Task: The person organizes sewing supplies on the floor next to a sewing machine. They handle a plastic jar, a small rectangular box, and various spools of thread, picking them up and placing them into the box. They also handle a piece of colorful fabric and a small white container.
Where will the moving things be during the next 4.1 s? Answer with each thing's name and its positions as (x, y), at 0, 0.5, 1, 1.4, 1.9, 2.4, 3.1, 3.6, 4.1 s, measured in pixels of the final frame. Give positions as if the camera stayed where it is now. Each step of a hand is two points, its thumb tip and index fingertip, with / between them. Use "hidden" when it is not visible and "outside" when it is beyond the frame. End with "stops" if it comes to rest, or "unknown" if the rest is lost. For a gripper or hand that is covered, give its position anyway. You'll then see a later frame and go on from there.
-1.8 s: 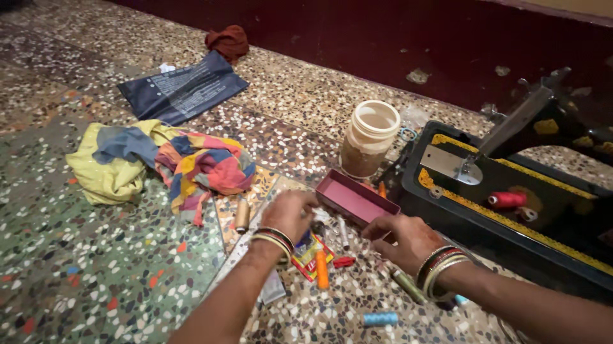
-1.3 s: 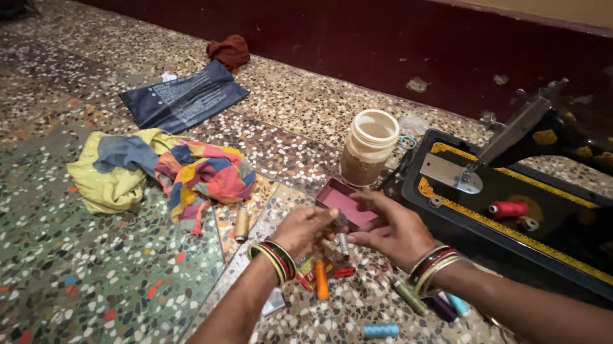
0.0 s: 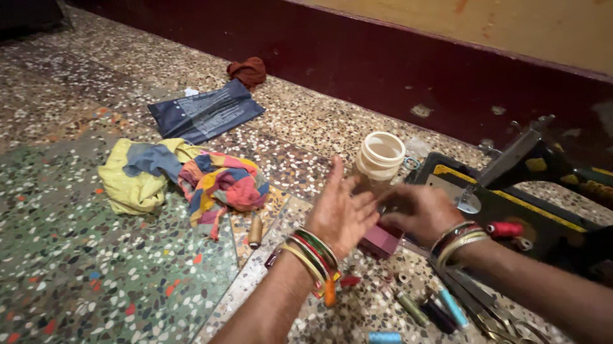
multicolored checkered cloth: (222, 185) (222, 185) (222, 185) (222, 185) (223, 172) (198, 129) (169, 164) (158, 169) (175, 202)
small metal bobbin case: (380, 207) (367, 200) (370, 191) (352, 189) (321, 193) (278, 164) (232, 98) (250, 132) (268, 168)
left hand: (334, 161)/(353, 185) (365, 209)/(361, 193) (373, 199)/(366, 189) (333, 158)/(325, 147) (237, 195)/(229, 167) (174, 89)/(180, 94) (200, 92)/(225, 99) (251, 150)/(242, 132) (204, 133)/(218, 139)
right hand: (383, 220)/(379, 202) (374, 193)/(370, 204) (379, 188)/(373, 191) (361, 191)/(353, 182) (328, 192)/(316, 195) (284, 158)/(282, 159) (231, 131)/(232, 125) (277, 131)/(271, 139) (288, 169)/(280, 160)

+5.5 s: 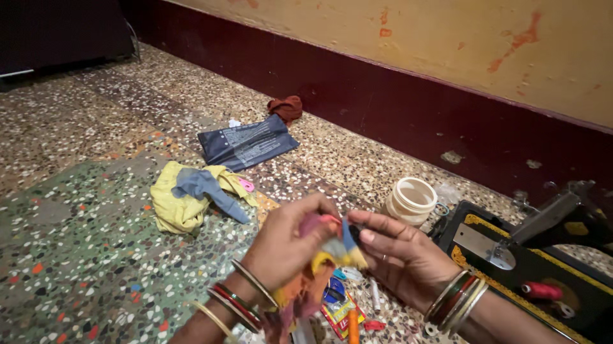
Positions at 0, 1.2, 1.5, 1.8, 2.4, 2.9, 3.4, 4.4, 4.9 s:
multicolored checkered cloth: (314, 268) (360, 273) (349, 303) (371, 278) (351, 286) (334, 269) (321, 253) (347, 267) (347, 273)
small metal bobbin case: (354, 232) (385, 226) (377, 220) (390, 219) (380, 206) (370, 204) (361, 208) (383, 216) (382, 217)
left hand: (333, 229)/(329, 222) (374, 242)/(373, 232) (372, 232)/(369, 226) (383, 249)/(383, 233) (371, 217)/(366, 217) (357, 205)/(359, 198) (344, 212)/(344, 201) (372, 205)/(361, 202) (383, 210)/(369, 201)
right hand: (366, 236)/(353, 216) (396, 225)/(380, 224) (399, 232)/(389, 215) (411, 220)/(397, 223) (396, 208)/(387, 206) (378, 215)/(378, 197) (373, 218)/(363, 198) (384, 233)/(381, 216) (384, 235)/(381, 216)

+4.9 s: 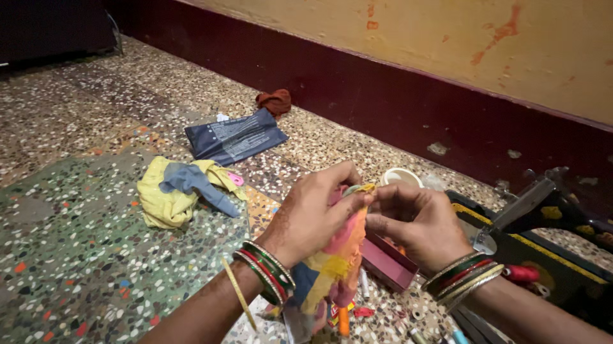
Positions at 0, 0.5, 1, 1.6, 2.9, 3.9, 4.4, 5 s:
multicolored checkered cloth: (331, 258) (321, 255) (320, 255) (303, 266) (313, 258) (285, 241) (309, 166) (310, 198)
small metal bobbin case: (367, 204) (367, 205) (367, 207) (360, 220) (360, 204) (357, 192) (380, 223) (362, 225)
left hand: (366, 196)/(354, 188) (362, 207)/(352, 197) (354, 198)/(351, 198) (347, 222)/(356, 213) (344, 203)/(344, 195) (319, 172)/(328, 168) (342, 113)/(338, 95) (352, 233)/(356, 223)
right hand: (369, 221)/(366, 203) (372, 224)/(368, 204) (379, 206)/(364, 210) (374, 214)/(361, 220) (372, 209)/(359, 207) (367, 201)/(358, 184) (381, 235)/(381, 220) (372, 240)/(367, 226)

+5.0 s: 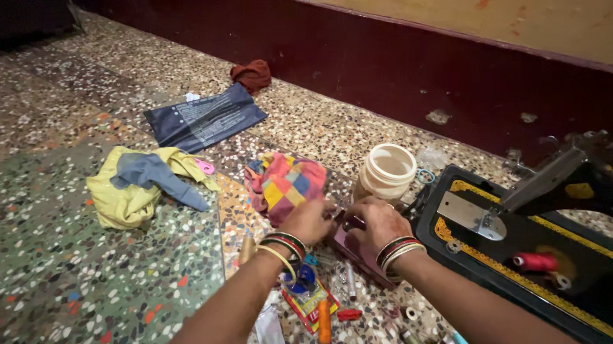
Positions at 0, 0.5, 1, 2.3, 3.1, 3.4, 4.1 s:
small metal bobbin case: (342, 217) hidden hidden (337, 239) hidden hidden hidden
beige thread spool: (246, 249) (246, 249) (246, 249) (246, 249) (287, 232) (296, 230) (330, 222)
left hand: (331, 226)/(336, 213) (338, 237)/(340, 222) (325, 234)/(331, 223) (248, 215)/(253, 205) (280, 237)/(292, 234) (283, 217)/(287, 220) (310, 238)/(312, 229)
right hand: (353, 234)/(347, 217) (350, 234)/(353, 220) (352, 234)/(355, 205) (269, 269)/(266, 248) (288, 241)/(283, 217) (292, 240)/(289, 222) (328, 235)/(326, 214)

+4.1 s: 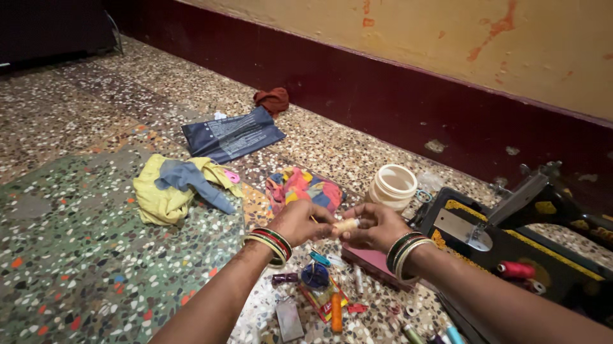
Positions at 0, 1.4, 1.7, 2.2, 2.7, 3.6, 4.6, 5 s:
beige thread spool: (346, 226) (354, 245) (359, 247) (356, 237) (350, 246) (324, 228) hidden hidden
left hand: (332, 235)/(334, 229) (318, 202)/(322, 201) (336, 217)/(342, 184) (349, 241)/(345, 244) (325, 209)/(304, 220) (325, 222)/(325, 224) (268, 239)/(266, 229) (265, 248)/(263, 229)
right hand: (346, 234)/(344, 218) (362, 249)/(357, 238) (365, 251)/(359, 238) (360, 245)/(354, 233) (357, 252)/(351, 242) (332, 242)/(333, 226) (350, 246)/(349, 236) (369, 263)/(367, 251)

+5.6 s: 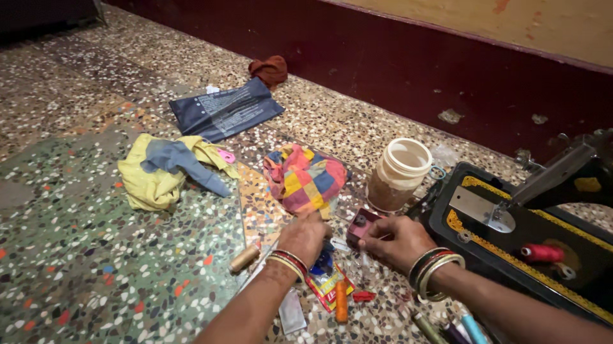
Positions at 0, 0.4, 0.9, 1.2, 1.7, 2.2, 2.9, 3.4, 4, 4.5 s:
multicolored checkered cloth: (305, 179) (305, 179) (305, 179) (312, 173) (297, 177) (299, 211) (299, 168) (290, 189) stops
small turquoise clip: (328, 246) (341, 231) (340, 224) (352, 196) (328, 188) (303, 179) (358, 183) (373, 215) (374, 223) (375, 230)
left hand: (319, 235)/(325, 235) (336, 230)/(335, 228) (339, 207)/(339, 203) (307, 209)/(301, 187) (326, 182)/(302, 155) (311, 150)/(304, 152) (309, 81)/(295, 74) (353, 215)/(362, 192) (359, 221)/(369, 199) (352, 216)/(360, 201)
right hand: (363, 245)/(369, 247) (348, 233)/(344, 220) (351, 223)/(351, 228) (360, 198)/(352, 198) (331, 183)/(327, 185) (308, 170)/(305, 170) (366, 182)/(363, 182) (382, 219)/(381, 210) (378, 223)/(380, 202) (376, 222)/(389, 195)

